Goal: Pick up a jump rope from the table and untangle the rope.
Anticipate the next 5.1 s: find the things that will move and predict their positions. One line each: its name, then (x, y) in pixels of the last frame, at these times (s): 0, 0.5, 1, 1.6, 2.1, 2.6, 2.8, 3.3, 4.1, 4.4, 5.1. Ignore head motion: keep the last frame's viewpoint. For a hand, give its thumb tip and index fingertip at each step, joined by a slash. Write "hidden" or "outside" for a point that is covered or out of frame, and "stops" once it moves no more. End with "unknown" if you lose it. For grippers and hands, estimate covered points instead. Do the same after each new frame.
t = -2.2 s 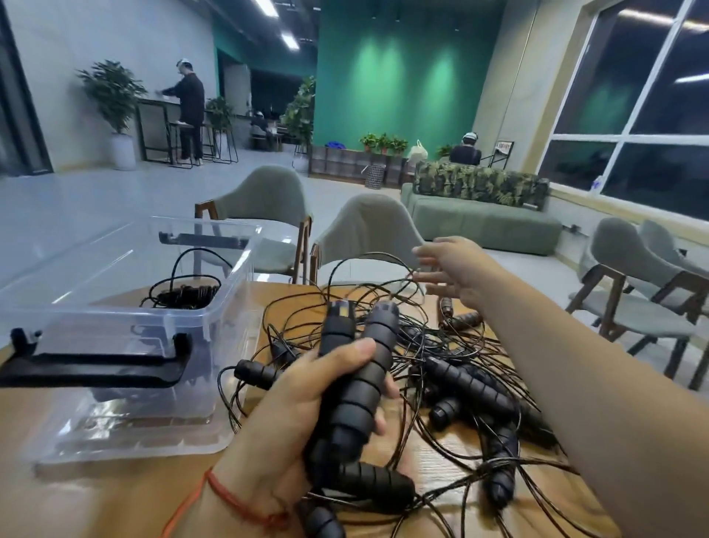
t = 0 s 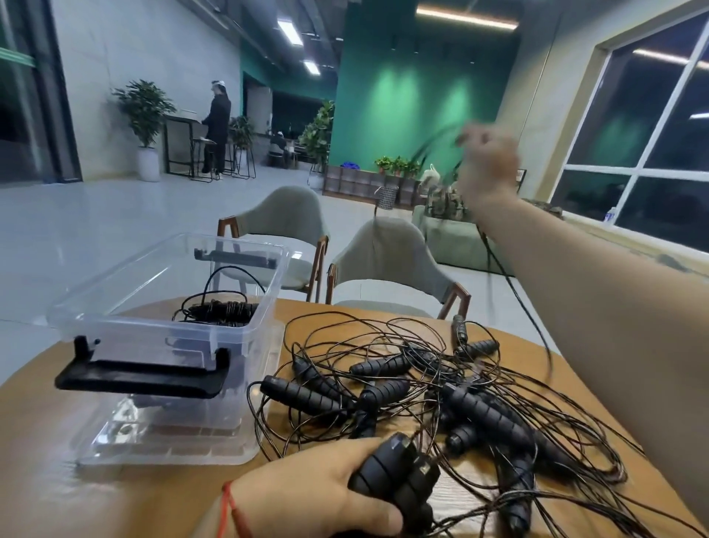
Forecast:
black jump rope with foam handles: (397, 479) hidden hidden (355, 412) (575, 233) outside outside hidden hidden hidden hidden

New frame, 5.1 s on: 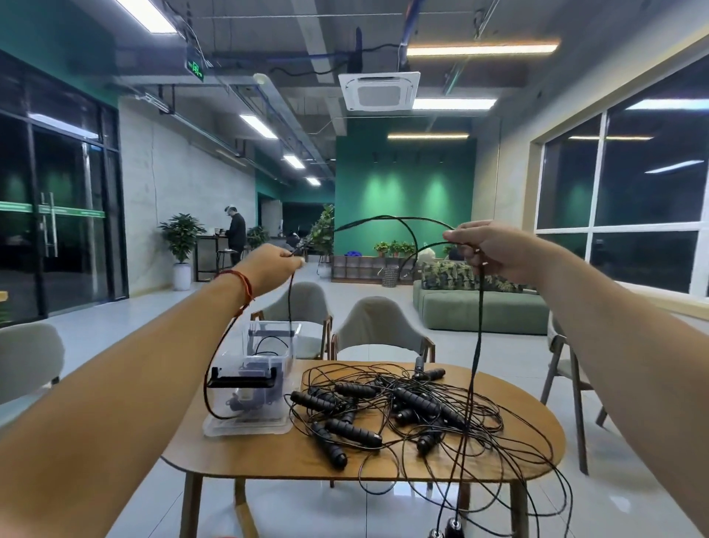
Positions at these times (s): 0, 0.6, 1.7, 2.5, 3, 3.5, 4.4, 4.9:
black jump rope with foam handles: (410, 227) (372, 277) (426, 242) (411, 286) (383, 283) (409, 323) (383, 302) (355, 341)
left hand: (304, 259)/(291, 280) (364, 222)/(362, 237) (288, 196)/(279, 223) (367, 222)/(359, 244) (301, 168)/(323, 170) (365, 297)/(367, 314) (369, 232)/(374, 246) (340, 202)/(346, 217)
right hand: (443, 238)/(449, 244) (387, 288)/(387, 275) (441, 270)/(442, 272) (382, 223)/(398, 251) (383, 303)/(399, 327) (401, 254)/(413, 279) (367, 327)/(379, 345) (385, 413)/(399, 441)

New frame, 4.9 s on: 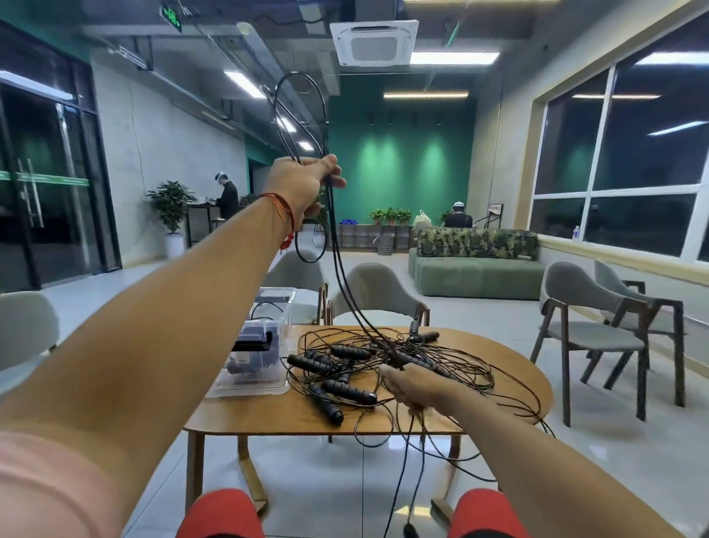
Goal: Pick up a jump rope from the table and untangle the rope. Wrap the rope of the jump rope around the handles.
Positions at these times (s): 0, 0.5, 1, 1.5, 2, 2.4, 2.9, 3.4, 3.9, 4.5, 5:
black jump rope with foam handles: (349, 302) (414, 296) (406, 272) (376, 309) (373, 316) (377, 398) (374, 390) (374, 368) (368, 362) stops
left hand: (331, 154)/(337, 171) (331, 231)/(335, 245) (342, 233)/(345, 236) (331, 265)/(340, 253) (376, 318)/(383, 328) (351, 320)/(359, 329) (356, 316)/(344, 305) (380, 368)/(371, 350) (366, 358)/(367, 347) (359, 356)/(363, 342) (356, 354)/(360, 340)
right hand: (379, 372)/(393, 398) (391, 309)/(409, 322) (405, 203)/(410, 210) (388, 246)/(390, 250) (390, 255)/(385, 258) (367, 318)/(365, 325) (360, 366)/(365, 351) (377, 347)/(374, 347) (380, 343)/(368, 341) (381, 339)/(374, 334) (380, 338)/(374, 334)

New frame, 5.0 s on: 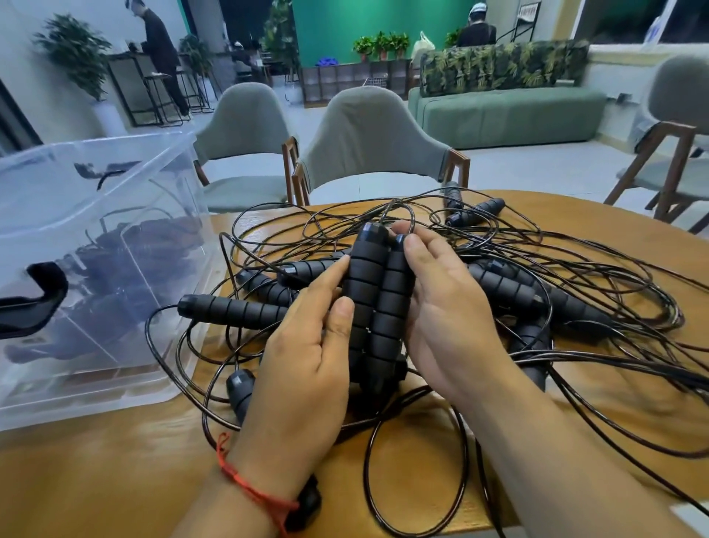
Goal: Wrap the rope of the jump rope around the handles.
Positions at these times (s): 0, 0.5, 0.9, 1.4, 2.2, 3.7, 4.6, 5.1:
black jump rope with foam handles: (377, 305) (377, 302) (303, 291) (296, 294) (161, 285) (402, 348) (239, 299) (247, 286)
left hand: (345, 301)/(351, 253) (406, 335)/(360, 248) (328, 332)/(287, 270) (308, 350)/(303, 307) (211, 289)/(208, 259) (348, 344)/(379, 255) (218, 280)/(271, 281) (213, 302)/(233, 267)
right hand: (410, 240)/(390, 227) (411, 241)/(395, 228) (337, 255)/(337, 242) (365, 263)/(354, 285) (345, 312)/(380, 326) (371, 301)/(382, 295) (310, 341)/(327, 372) (341, 333)/(346, 327)

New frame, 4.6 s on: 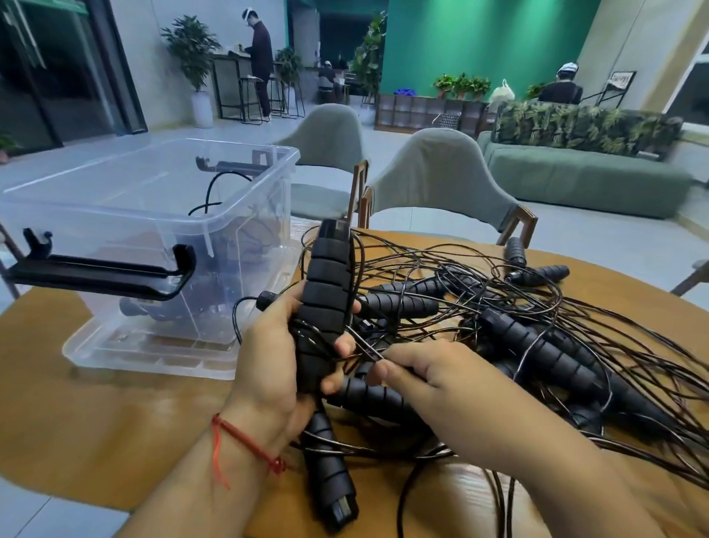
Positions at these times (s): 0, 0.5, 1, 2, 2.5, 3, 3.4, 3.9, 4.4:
black jump rope with foam handles: (325, 311) (338, 303) (350, 302) (456, 421) (473, 402) (395, 307) (317, 261) (325, 265) (347, 283)
left hand: (312, 291)/(353, 301) (308, 310)/(330, 284) (328, 292)/(339, 262) (437, 448)/(456, 338) (446, 386)/(453, 385) (408, 331)/(396, 303) (293, 241)/(353, 242) (320, 255)/(341, 265) (357, 286)/(337, 241)
right hand: (377, 364)/(386, 396) (410, 365)/(414, 360) (389, 355)/(404, 368) (435, 381)/(458, 349) (466, 358)/(462, 348) (415, 320)/(406, 349) (437, 307)/(425, 306) (435, 301)/(419, 291) (393, 329)/(398, 347)

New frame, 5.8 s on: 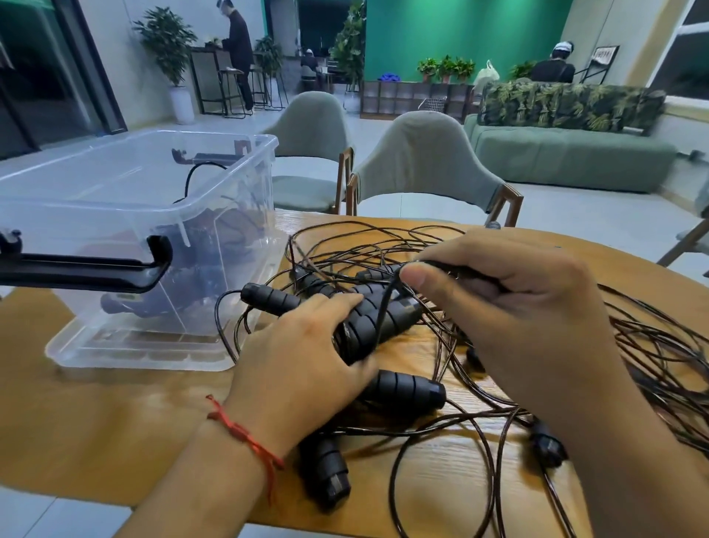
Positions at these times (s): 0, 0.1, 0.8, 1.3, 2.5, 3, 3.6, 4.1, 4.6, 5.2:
black jump rope with foam handles: (371, 322) (383, 330) (425, 354) (339, 291) (300, 260) (292, 259) (359, 312) (401, 394) (436, 429) (353, 298)
left hand: (380, 348)/(369, 283) (392, 365)/(387, 293) (411, 388)/(432, 297) (309, 264)/(348, 285) (342, 284)/(297, 238) (340, 284)/(280, 230) (379, 342)/(356, 259) (425, 434)/(417, 329) (455, 471)/(460, 336) (335, 266)/(375, 289)
right hand: (413, 274)/(409, 270) (433, 259)/(428, 254) (424, 303)/(420, 307) (395, 302)/(393, 328) (374, 326)/(378, 340) (389, 309)/(382, 320) (368, 363)/(380, 361) (397, 386)/(430, 349) (418, 407)/(453, 376) (385, 328)/(392, 326)

